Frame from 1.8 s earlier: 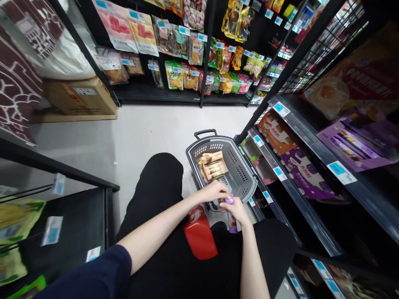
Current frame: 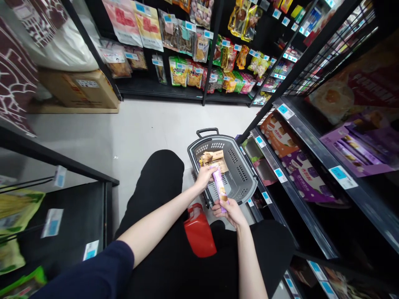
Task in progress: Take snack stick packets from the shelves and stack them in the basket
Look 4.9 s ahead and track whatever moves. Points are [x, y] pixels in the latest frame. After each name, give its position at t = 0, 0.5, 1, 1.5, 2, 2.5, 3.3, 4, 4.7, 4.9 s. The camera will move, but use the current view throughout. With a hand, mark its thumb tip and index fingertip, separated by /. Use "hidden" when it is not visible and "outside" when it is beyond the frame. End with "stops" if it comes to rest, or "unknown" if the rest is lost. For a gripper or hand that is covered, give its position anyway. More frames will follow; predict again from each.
purple snack stick packet: [220, 188] [223, 183] [216, 200] [216, 188] [216, 182] [231, 179] [239, 194] [248, 186] [235, 184] [232, 188]
left hand: [220, 167]/[219, 170] [218, 165]/[218, 167] [226, 174]/[229, 176] [217, 164]/[222, 162] [212, 157]/[217, 153] [226, 176]/[230, 174] [229, 206]/[230, 204] [226, 177]/[229, 179] [217, 169]/[216, 165] [210, 162]/[211, 160]
right hand: [220, 200]/[216, 204] [226, 195]/[220, 199] [217, 196]/[214, 198] [214, 199]/[214, 200] [216, 199]/[214, 201] [225, 197]/[221, 196] [247, 192]/[246, 193] [260, 196]/[258, 197] [242, 198]/[241, 197] [237, 196]/[233, 196]

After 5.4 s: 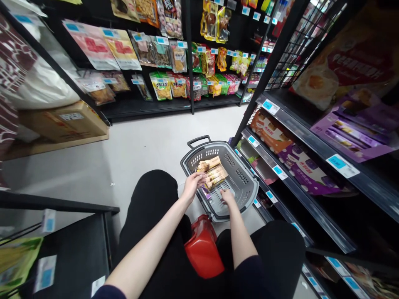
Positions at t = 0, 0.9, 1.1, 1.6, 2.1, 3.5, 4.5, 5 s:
purple snack stick packet: hidden [345, 133] [350, 127] [281, 169] [247, 203] [242, 203] [230, 222] [232, 220]
left hand: [204, 176]/[205, 174] [213, 177]/[213, 177] [213, 178]/[214, 177] [223, 190]/[232, 194] [236, 214]/[236, 214] [225, 199]/[226, 193] [239, 225]/[238, 226] [241, 233]/[244, 229]

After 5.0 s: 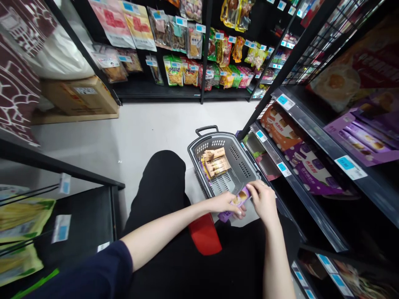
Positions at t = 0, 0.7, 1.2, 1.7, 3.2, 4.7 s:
purple snack stick packet: [236, 203] [244, 186] [239, 183] [232, 191] [227, 178] [223, 185]
left hand: [243, 215]/[246, 213] [231, 180]/[230, 180] [225, 174]/[226, 173] [228, 178]/[228, 175] [217, 162]/[217, 162] [222, 168]/[222, 165]
right hand: [251, 185]/[247, 188] [263, 192]/[261, 192] [259, 191]/[258, 189] [237, 198]/[236, 194] [236, 191]/[235, 191] [223, 195]/[222, 194]

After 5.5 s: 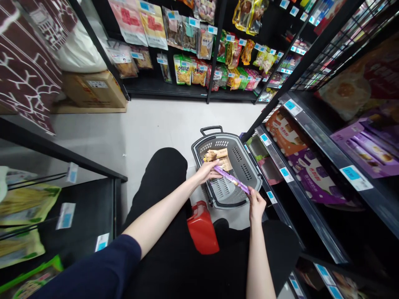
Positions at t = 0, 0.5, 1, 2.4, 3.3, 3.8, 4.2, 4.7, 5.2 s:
purple snack stick packet: [232, 179] [236, 181] [234, 182] [204, 159] [204, 159] [204, 159] hidden hidden hidden
purple snack stick packet: hidden hidden hidden hidden [381, 130] [280, 161] [233, 184] [224, 189] [222, 181]
left hand: [221, 162]/[223, 165] [223, 167]/[225, 167] [223, 171]/[225, 164] [219, 160]/[218, 160] [221, 164]/[221, 165] [231, 179]/[236, 178] [236, 183]/[234, 185] [229, 169]/[229, 172] [220, 160]/[221, 160]

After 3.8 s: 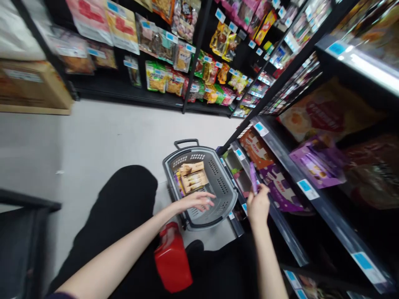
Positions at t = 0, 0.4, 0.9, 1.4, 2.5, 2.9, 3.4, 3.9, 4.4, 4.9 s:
purple snack stick packet: [254, 179] [211, 206] [201, 212] [199, 203] [206, 218] [199, 205] [198, 201] [227, 205] [228, 211] [219, 205]
left hand: [209, 202]/[214, 199] [214, 204]/[211, 206] [207, 190]/[207, 192] [197, 181]/[198, 181] [213, 203]/[219, 204] [201, 185]/[208, 186] [196, 178]/[205, 178] [210, 206]/[212, 204] [212, 223]/[214, 218] [209, 198]/[208, 197]
right hand: [253, 190]/[257, 184] [207, 214]/[211, 212] [194, 224]/[193, 221] [199, 222]/[197, 221] [204, 216]/[200, 220] [198, 221]/[194, 222] [202, 220]/[198, 221] [247, 205]/[243, 207] [244, 200]/[243, 207] [235, 212]/[232, 213]

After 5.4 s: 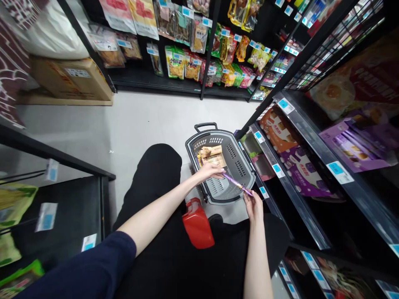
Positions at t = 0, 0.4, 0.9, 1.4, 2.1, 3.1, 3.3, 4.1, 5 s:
purple snack stick packet: [237, 184] [228, 187] [228, 200] [224, 177] [226, 176] [229, 175] [231, 184] [208, 170] hidden
left hand: [224, 171]/[225, 172] [223, 175]/[223, 168] [230, 188]/[229, 190] [219, 161]/[220, 162] [216, 160]/[218, 158] [212, 157]/[213, 157] [202, 152]/[206, 152] [210, 156]/[212, 154] [214, 158]/[216, 158]
right hand: [252, 190]/[250, 192] [237, 201]/[237, 192] [224, 192]/[223, 193] [226, 193]/[225, 193] [236, 191]/[236, 185] [236, 188]/[232, 187] [235, 193]/[233, 193] [318, 154]/[313, 153] [347, 144]/[346, 143]

